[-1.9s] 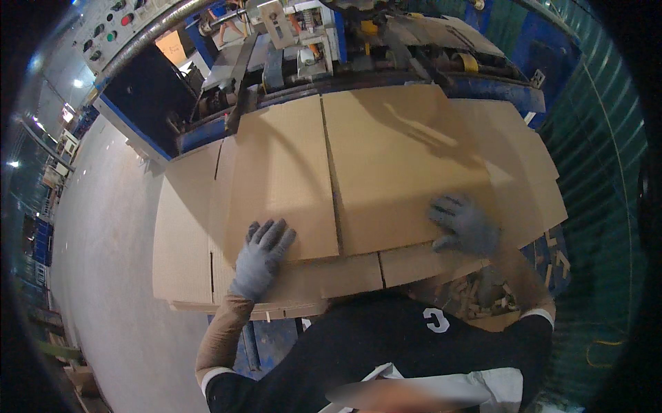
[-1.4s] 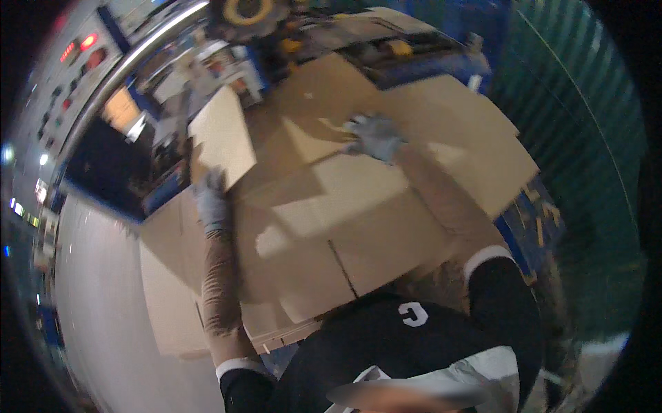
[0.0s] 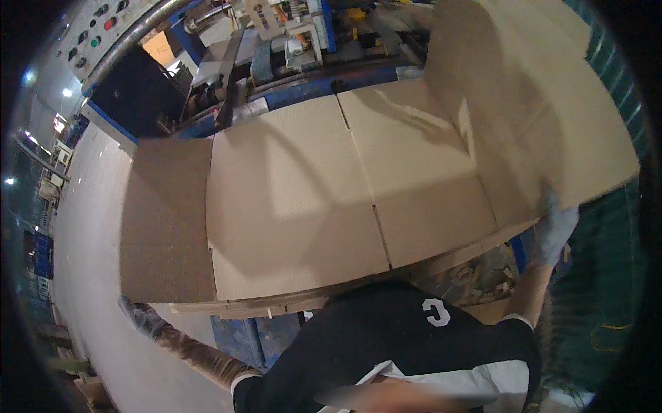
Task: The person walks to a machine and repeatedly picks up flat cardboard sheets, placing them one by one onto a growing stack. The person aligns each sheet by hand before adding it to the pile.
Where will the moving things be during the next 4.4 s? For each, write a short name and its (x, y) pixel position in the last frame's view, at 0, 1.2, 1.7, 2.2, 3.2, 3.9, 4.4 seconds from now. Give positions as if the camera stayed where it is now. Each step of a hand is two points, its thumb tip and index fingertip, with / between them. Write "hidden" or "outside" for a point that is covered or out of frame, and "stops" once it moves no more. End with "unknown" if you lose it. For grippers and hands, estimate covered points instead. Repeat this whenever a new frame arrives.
brown slotted cardboard sheet: (346, 184) (342, 177) (355, 163) (346, 154) (325, 79) hidden hidden
brown slotted cardboard sheet: hidden (511, 139) (511, 139) (511, 139) (511, 139) (511, 139) (348, 168)
left hand: (127, 296)/(129, 288) (208, 165)/(217, 172) (230, 158)/(229, 161) (248, 158)/(238, 148) (257, 143)/(252, 119) (178, 253)/(169, 253) (148, 274)/(144, 268)
right hand: (546, 200)/(544, 183) (476, 132)/(476, 130) (468, 125)/(468, 119) (455, 111)/(462, 103) (421, 118)/(426, 97) (533, 183)/(538, 180) (550, 174)/(557, 170)

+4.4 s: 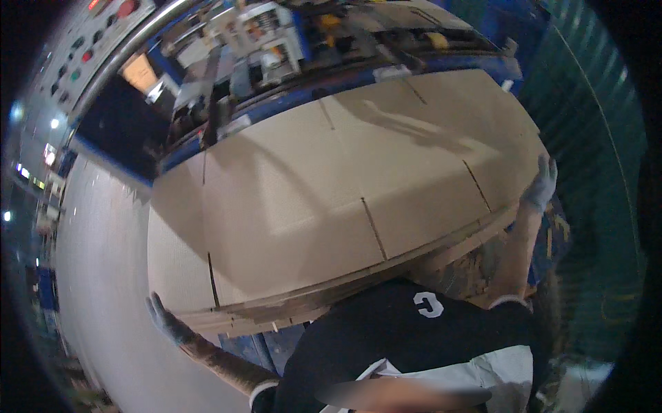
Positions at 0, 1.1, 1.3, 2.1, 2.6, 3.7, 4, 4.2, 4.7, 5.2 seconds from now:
brown slotted cardboard sheet: (336, 176) (342, 189) (341, 185) (340, 173) (337, 172) (313, 106) (274, 71) (274, 71) hidden hidden
brown slotted cardboard sheet: hidden (505, 139) (505, 139) (505, 139) (505, 139) (505, 139) (505, 139) (505, 139) (347, 172) (344, 185)
left hand: (152, 300)/(147, 294) (294, 289)/(298, 262) (321, 277)/(328, 254) (214, 173)/(215, 183) (215, 171)/(211, 175) (279, 177)/(272, 154) (257, 158)/(230, 147) (183, 263)/(167, 277) (120, 318)/(116, 300) (148, 282)/(143, 274)
right hand: (540, 157)/(547, 152) (441, 245)/(433, 239) (436, 243)/(423, 234) (443, 107)/(446, 107) (454, 102)/(456, 96) (425, 146)/(423, 120) (423, 120)/(424, 105) (507, 162)/(510, 151) (529, 165)/(536, 162) (558, 161)/(561, 146)

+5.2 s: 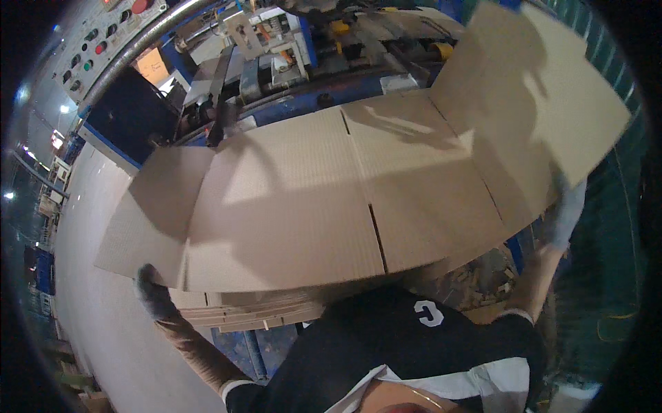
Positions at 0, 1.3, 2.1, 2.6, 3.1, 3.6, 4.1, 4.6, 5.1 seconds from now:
brown slotted cardboard sheet: (341, 191) (338, 172) (333, 164) (321, 131) (317, 70) hidden hidden hidden hidden
brown slotted cardboard sheet: hidden (347, 269) (347, 269) (347, 269) (347, 269) (347, 181) (316, 190) (337, 201) (333, 186)
left hand: (146, 271)/(142, 263) (219, 182)/(219, 186) (288, 258)/(268, 217) (245, 208)/(245, 183) (200, 210)/(180, 202) (169, 289)/(166, 298) (128, 302)/(124, 288) (145, 294)/(147, 283) (275, 273)/(284, 250)
right hand: (558, 177)/(562, 162) (455, 126)/(454, 120) (457, 212)/(459, 173) (435, 168)/(435, 136) (437, 144)/(443, 133) (522, 190)/(533, 184) (528, 163)/(536, 158) (567, 188)/(566, 174) (441, 246)/(424, 237)

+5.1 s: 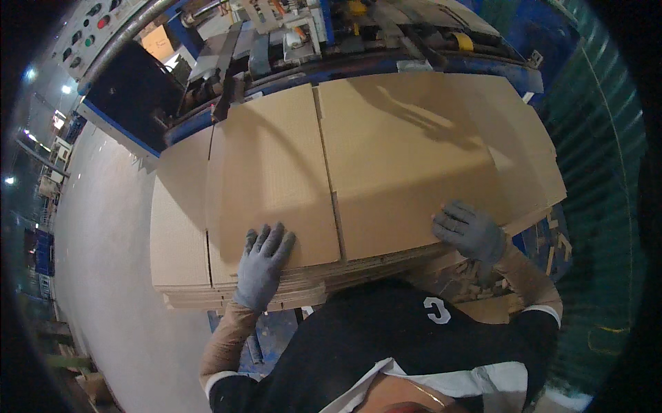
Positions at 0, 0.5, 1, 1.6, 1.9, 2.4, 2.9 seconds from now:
brown slotted cardboard sheet: (346, 168) (345, 163) (350, 159) (342, 148) (335, 112) (327, 42) hidden
brown slotted cardboard sheet: (519, 150) (519, 150) (519, 150) (519, 150) (519, 150) (519, 150) (363, 163)
left hand: (279, 257)/(290, 233) (209, 165)/(214, 167) (225, 158)/(220, 166) (281, 247)/(267, 211) (263, 183)/(262, 157) (183, 215)/(164, 220) (139, 282)/(139, 278)
right hand: (451, 238)/(435, 227) (471, 121)/(470, 113) (466, 122)/(468, 120) (463, 224)/(469, 175) (450, 160)/(453, 128) (511, 170)/(525, 161) (553, 196)/(551, 190)

